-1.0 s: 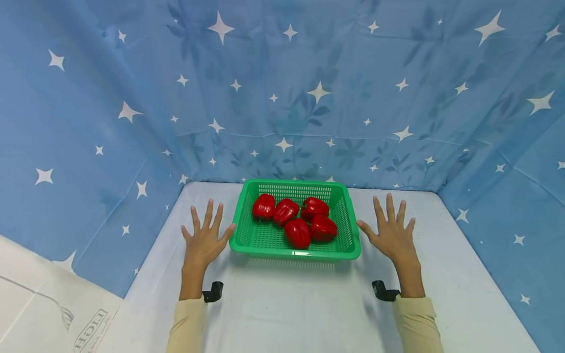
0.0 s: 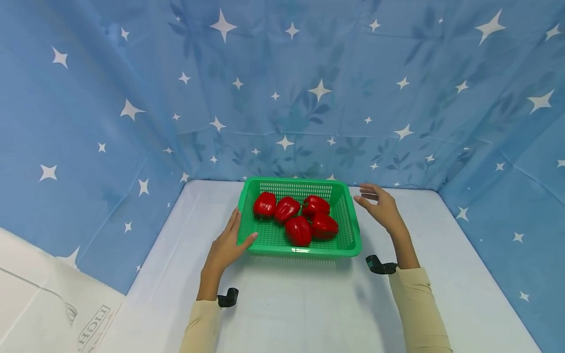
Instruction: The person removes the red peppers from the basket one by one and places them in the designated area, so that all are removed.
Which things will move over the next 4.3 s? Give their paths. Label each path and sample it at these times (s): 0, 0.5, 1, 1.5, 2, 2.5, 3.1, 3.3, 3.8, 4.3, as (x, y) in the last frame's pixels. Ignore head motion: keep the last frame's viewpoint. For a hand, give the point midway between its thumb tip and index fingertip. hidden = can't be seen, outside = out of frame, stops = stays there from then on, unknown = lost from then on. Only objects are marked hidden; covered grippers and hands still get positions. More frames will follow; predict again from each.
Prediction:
right hand: (362, 191) (337, 189) (322, 195) (320, 198) (318, 202) (317, 204) (317, 203) (317, 202) (317, 200) (319, 193)

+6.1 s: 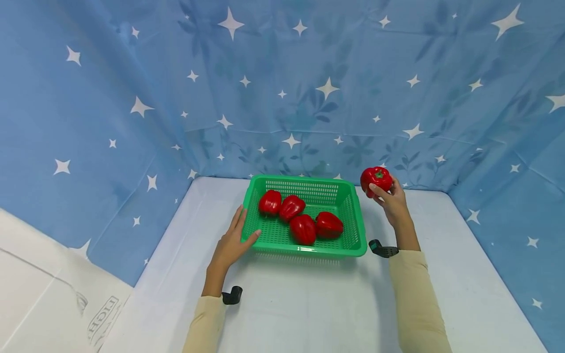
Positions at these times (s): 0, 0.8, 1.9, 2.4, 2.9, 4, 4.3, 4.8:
red bell pepper: (376, 182) (383, 210) stops
right hand: (383, 178) (392, 208) (391, 212) (391, 212) (393, 213) (413, 205) (402, 187) (356, 185)

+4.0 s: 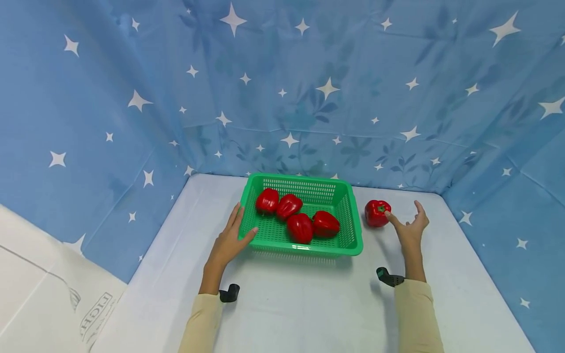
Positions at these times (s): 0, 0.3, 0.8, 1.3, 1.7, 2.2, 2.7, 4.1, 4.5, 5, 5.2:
red bell pepper: (326, 225) (326, 225) (326, 225) (326, 225) (326, 225) (326, 225) (326, 225) (325, 217) (323, 209) (323, 205) (325, 202)
right hand: (409, 206) (399, 188) (354, 185) (330, 201) (323, 210) (323, 216) (323, 220) (324, 214) (324, 206) (324, 199) (326, 197)

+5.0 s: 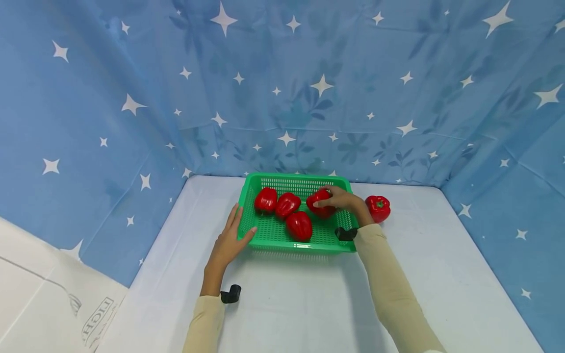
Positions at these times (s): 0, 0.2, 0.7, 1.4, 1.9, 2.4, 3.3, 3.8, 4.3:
red bell pepper: (321, 203) (323, 200) (327, 192) (349, 173) (390, 169) (410, 188) (404, 212) stops
right hand: (322, 197) (324, 194) (331, 187) (356, 167) (398, 165) (422, 184) (412, 207) stops

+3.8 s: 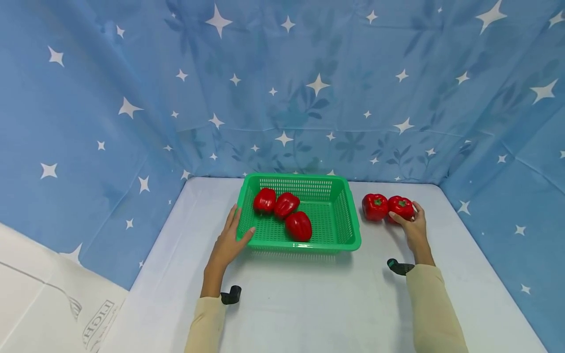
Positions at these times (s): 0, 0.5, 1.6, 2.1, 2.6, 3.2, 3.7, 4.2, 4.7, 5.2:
right hand: (409, 206) (410, 206) (419, 211) (429, 206) (430, 185) (372, 172) (326, 188) (313, 207) (306, 215) (302, 218)

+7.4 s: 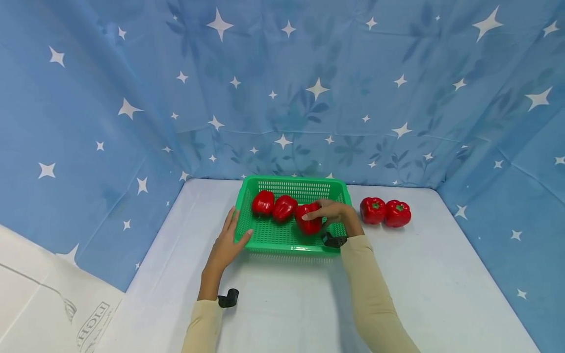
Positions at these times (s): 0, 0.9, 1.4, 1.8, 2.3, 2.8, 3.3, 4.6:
red bell pepper: (309, 219) (314, 210) (322, 200) (337, 192) (359, 194) (381, 205) (387, 224) (381, 232)
right hand: (312, 214) (317, 206) (325, 196) (341, 188) (364, 189) (386, 203) (393, 221) (385, 230)

